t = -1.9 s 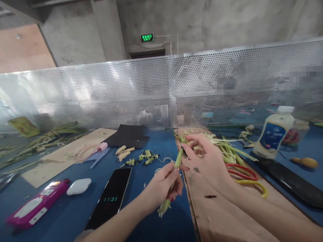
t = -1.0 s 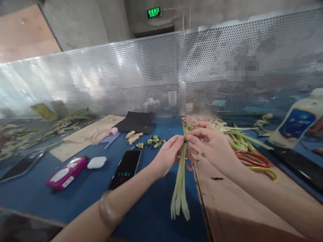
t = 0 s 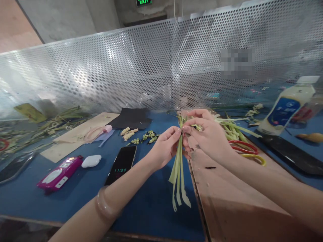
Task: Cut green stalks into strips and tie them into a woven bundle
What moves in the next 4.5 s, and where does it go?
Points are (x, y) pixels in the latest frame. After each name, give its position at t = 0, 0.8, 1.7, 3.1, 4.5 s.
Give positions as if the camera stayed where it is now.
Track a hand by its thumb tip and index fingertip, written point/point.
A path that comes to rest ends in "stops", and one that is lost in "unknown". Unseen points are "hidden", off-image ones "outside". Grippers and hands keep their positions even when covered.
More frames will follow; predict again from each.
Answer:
bundle of green stalk strips: (179, 159) (182, 157) (181, 121) (185, 123) (163, 110)
left hand: (183, 129)/(182, 137) (184, 128)/(184, 135) (189, 94)/(185, 103) (184, 97)/(191, 102) (165, 92)/(161, 96)
right hand: (184, 126)/(184, 131) (186, 123)/(185, 129) (190, 88)/(186, 94) (188, 89)/(189, 98) (168, 126)/(177, 131)

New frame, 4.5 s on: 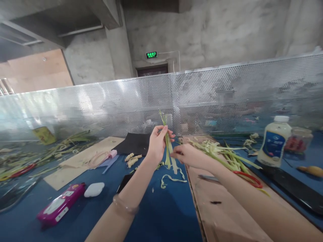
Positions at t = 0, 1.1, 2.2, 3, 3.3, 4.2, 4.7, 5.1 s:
bundle of green stalk strips: (167, 141) (167, 139) (180, 147) (182, 149) (172, 144) (162, 138) (161, 135) (163, 136)
left hand: (168, 127)/(165, 129) (168, 129)/(170, 128) (183, 134)/(186, 139) (185, 135)/(187, 141) (172, 126)/(176, 130) (158, 122)/(161, 121) (153, 123)/(156, 121) (156, 124)/(161, 124)
right hand: (171, 155)/(179, 160) (191, 131)/(187, 132) (186, 128)/(185, 133) (187, 126)/(187, 129) (179, 134)/(175, 137) (169, 149)/(171, 141) (176, 140)/(173, 145) (182, 138)/(181, 144)

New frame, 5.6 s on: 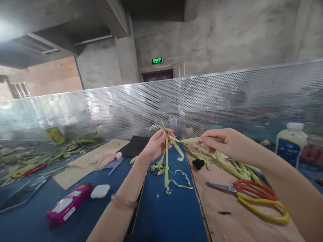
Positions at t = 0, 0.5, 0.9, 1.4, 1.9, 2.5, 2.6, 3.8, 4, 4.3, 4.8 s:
bundle of green stalk strips: (171, 141) (176, 141) (180, 142) (180, 142) (182, 147) (183, 154) (185, 154) (183, 158) stops
left hand: (168, 133)/(172, 132) (175, 136)/(180, 138) (178, 137)/(185, 135) (178, 135)/(180, 134) (179, 136)/(179, 137) (184, 139)/(181, 141) (184, 139)/(184, 141) (185, 141)/(187, 145) (187, 142)/(188, 146) (187, 142)/(189, 148) (188, 141)/(190, 148)
right hand: (201, 140)/(208, 150) (207, 127)/(213, 139) (212, 123)/(212, 132) (207, 150)/(215, 161) (203, 165)/(207, 175) (184, 153)/(193, 159) (186, 152)/(191, 160) (191, 137)/(188, 134) (189, 138)/(187, 138) (188, 139)/(189, 144) (191, 138)/(190, 141)

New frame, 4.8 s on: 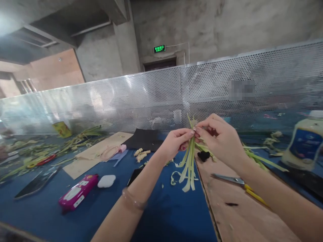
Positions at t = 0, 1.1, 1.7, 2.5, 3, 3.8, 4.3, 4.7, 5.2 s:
bundle of green stalk strips: (191, 151) (188, 151) (180, 152) (200, 178) (204, 182) (206, 171) (210, 176) (209, 175) (208, 174)
left hand: (195, 132)/(197, 139) (187, 132)/(191, 136) (181, 133)/(183, 132) (190, 161)/(197, 157) (191, 167)/(195, 162) (197, 162)/(202, 158) (206, 175)/(208, 173) (205, 173)/(204, 169) (201, 168)/(206, 176)
right hand: (198, 128)/(197, 132) (207, 124)/(196, 122) unknown

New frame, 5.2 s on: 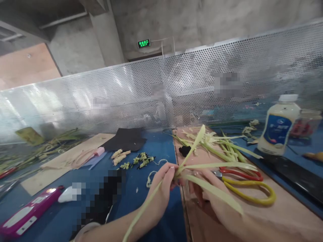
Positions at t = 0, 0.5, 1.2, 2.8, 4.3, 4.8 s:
bundle of green stalk strips: (181, 172) (179, 175) (183, 178) (194, 186) (185, 178) (183, 178)
left hand: (174, 166)/(180, 174) (179, 172)/(176, 177) (182, 173)/(180, 179) (200, 191)/(202, 206) (182, 171)/(177, 176) (183, 174)/(182, 178)
right hand: (192, 175)/(184, 174) (191, 197)/(179, 188) (190, 201)/(182, 201) (194, 183)/(186, 175) (189, 183)/(183, 168) (194, 185)/(185, 167)

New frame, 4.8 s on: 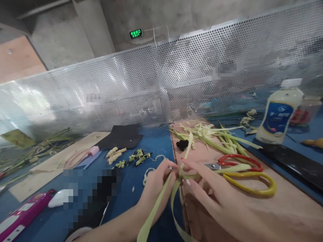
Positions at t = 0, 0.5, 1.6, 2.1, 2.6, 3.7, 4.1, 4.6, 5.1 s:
left hand: (180, 171)/(180, 174) (175, 170)/(178, 171) (180, 170)/(176, 164) (179, 165)/(179, 167) (183, 171)/(181, 168) (187, 177)/(181, 164) (186, 174)/(181, 165) (184, 171)/(181, 166) (189, 177)/(182, 168)

